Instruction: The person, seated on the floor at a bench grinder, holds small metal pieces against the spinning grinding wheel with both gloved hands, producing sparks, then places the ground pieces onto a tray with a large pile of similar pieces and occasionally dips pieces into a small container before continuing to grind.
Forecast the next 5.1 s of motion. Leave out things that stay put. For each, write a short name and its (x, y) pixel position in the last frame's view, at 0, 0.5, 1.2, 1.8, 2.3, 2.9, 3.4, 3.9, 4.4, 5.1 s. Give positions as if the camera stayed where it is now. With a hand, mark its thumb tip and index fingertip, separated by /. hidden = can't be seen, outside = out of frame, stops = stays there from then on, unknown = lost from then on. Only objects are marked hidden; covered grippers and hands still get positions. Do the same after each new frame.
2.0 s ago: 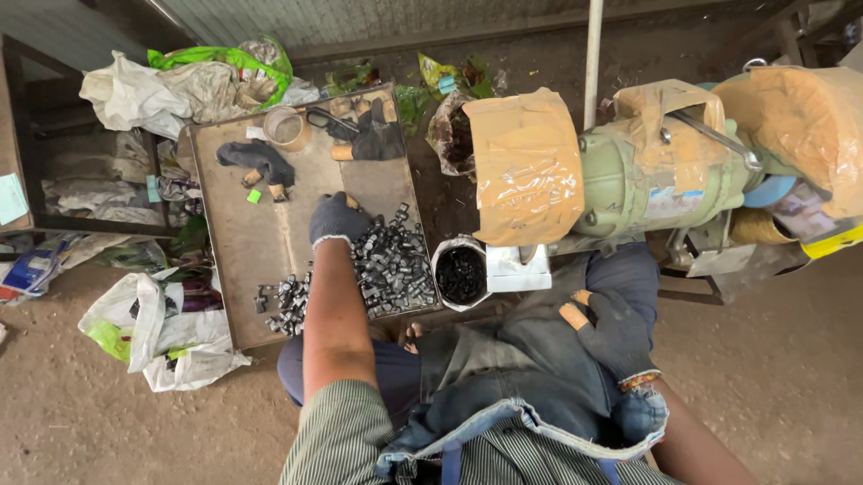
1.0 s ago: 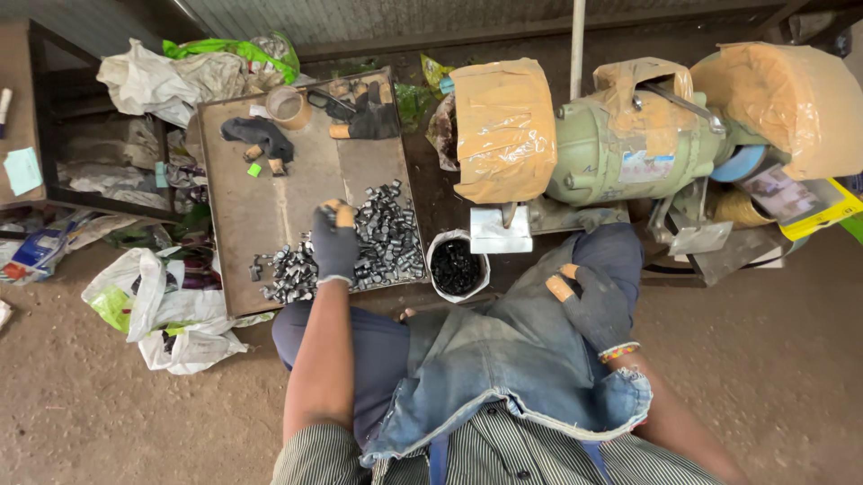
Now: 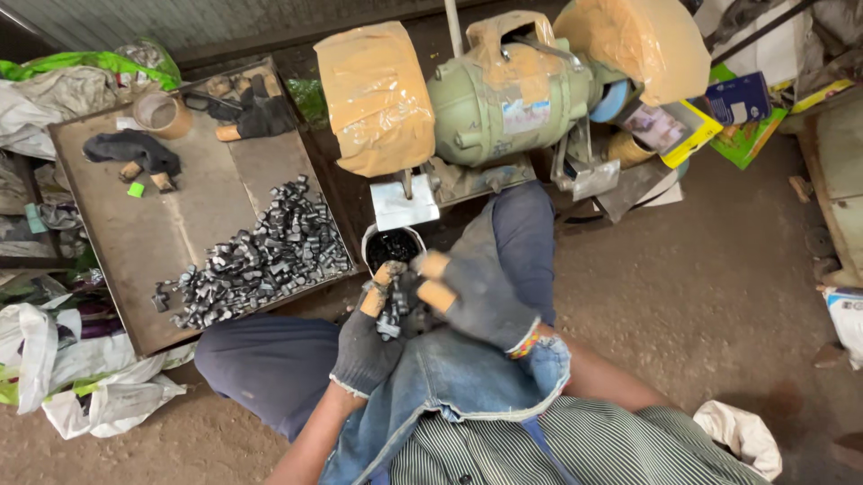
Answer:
handful of small metal pieces: (395, 304) (395, 324) (375, 327) (378, 312) (393, 305) (365, 251) hidden hidden hidden hidden
small metal piece: hidden hidden hidden hidden (403, 259) (418, 204) (412, 201) (409, 207) (400, 213) hidden
left hand: (407, 322)/(390, 278) (372, 305)/(391, 292) (365, 297)/(367, 288) (365, 293)/(375, 282) (388, 271)/(400, 258) (344, 223)/(354, 216) (399, 206)/(392, 195) (378, 228)/(390, 211) (384, 235)/(376, 227) (421, 321)/(424, 266)
right hand: (430, 296)/(419, 275) (517, 272)/(522, 255) (393, 338)/(400, 315) (401, 310)/(393, 277) (421, 271)/(407, 250) (421, 216)/(426, 194) (420, 218)/(420, 204) (415, 218)/(416, 198) (411, 220)/(409, 208) (419, 291)/(398, 280)

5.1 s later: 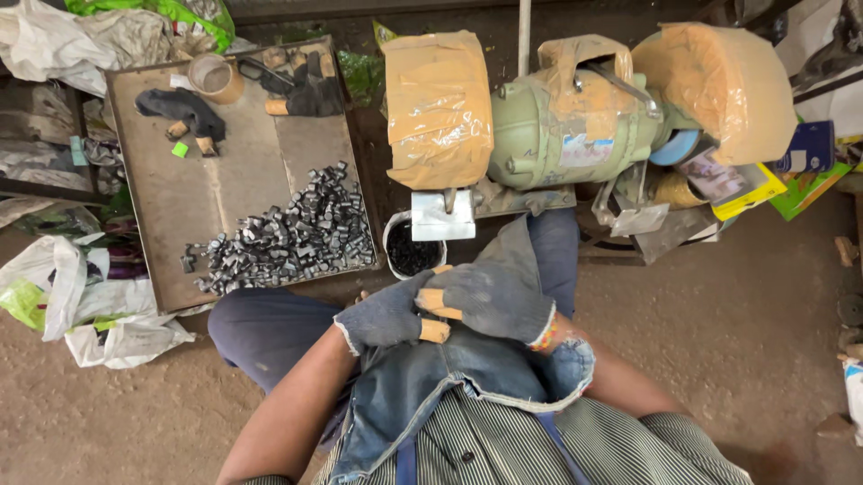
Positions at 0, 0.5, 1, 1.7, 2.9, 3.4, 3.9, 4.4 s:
small metal piece: hidden (453, 218) (451, 220) (434, 220) hidden hidden hidden hidden
left hand: (440, 336)/(451, 278) (445, 226)/(431, 205) (426, 230)/(432, 214) (425, 232)/(421, 219) (437, 237)/(417, 206) (439, 229)/(437, 210) (433, 225)/(433, 207) (419, 230)/(423, 214)
right hand: (445, 309)/(426, 294) (460, 232)/(468, 214) (455, 231)/(460, 216) (444, 228)/(453, 218) (470, 251)/(464, 229) (456, 226)/(463, 214) (459, 231)/(463, 218) (451, 226)/(462, 214)

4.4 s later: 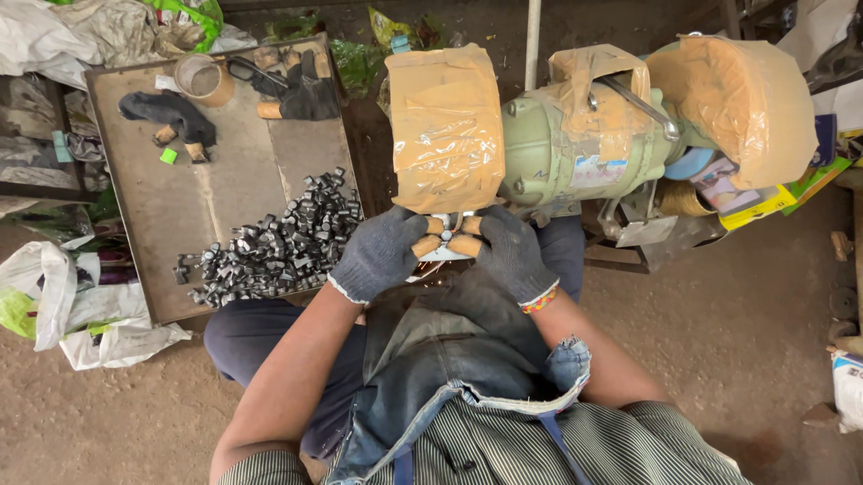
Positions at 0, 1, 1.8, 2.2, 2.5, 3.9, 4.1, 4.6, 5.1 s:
small metal piece: hidden (420, 302) (455, 233) (445, 233) (441, 236) hidden hidden hidden hidden
small metal piece: hidden hidden hidden hidden hidden (453, 236) (457, 229) (451, 233) (437, 231)
left hand: (422, 244)/(426, 228) (428, 315)/(418, 281) (442, 245)/(437, 230) (427, 242)/(433, 225) (430, 248)/(427, 231) (445, 248)/(436, 219) (448, 238)/(442, 218) (441, 251)/(437, 229) (429, 251)/(421, 231)
right hand: (454, 241)/(466, 229) (431, 329)/(435, 301) (459, 244)/(465, 229) (452, 240)/(465, 223) (451, 238)/(459, 227) (463, 248)/(470, 229) (458, 242)/(468, 228) (455, 243)/(462, 223) (444, 237)/(468, 225)

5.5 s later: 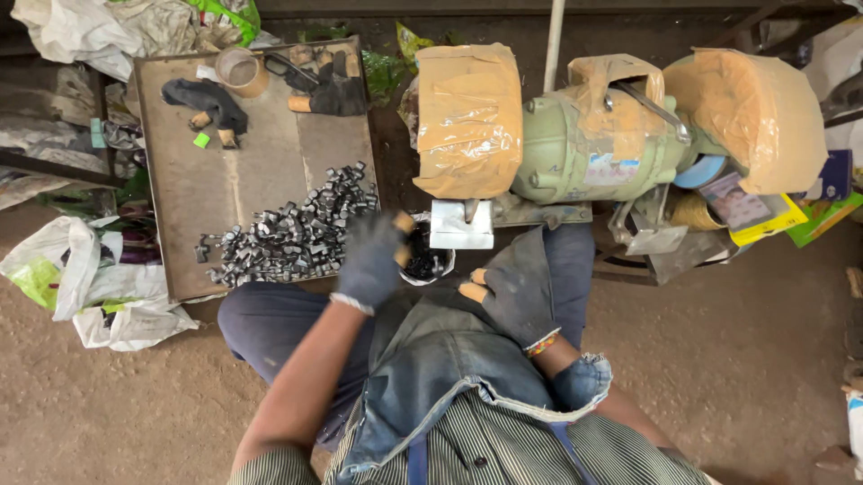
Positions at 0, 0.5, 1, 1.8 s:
small bunch of metal pieces: hidden (354, 220) (375, 251) hidden
left hand: (397, 257)/(400, 228) (360, 226)/(364, 213) (371, 249)/(371, 240) (462, 227)/(456, 207)
right hand: (464, 293)/(476, 282) (450, 290)/(459, 275) (434, 295)/(432, 261) (477, 235)/(484, 223)

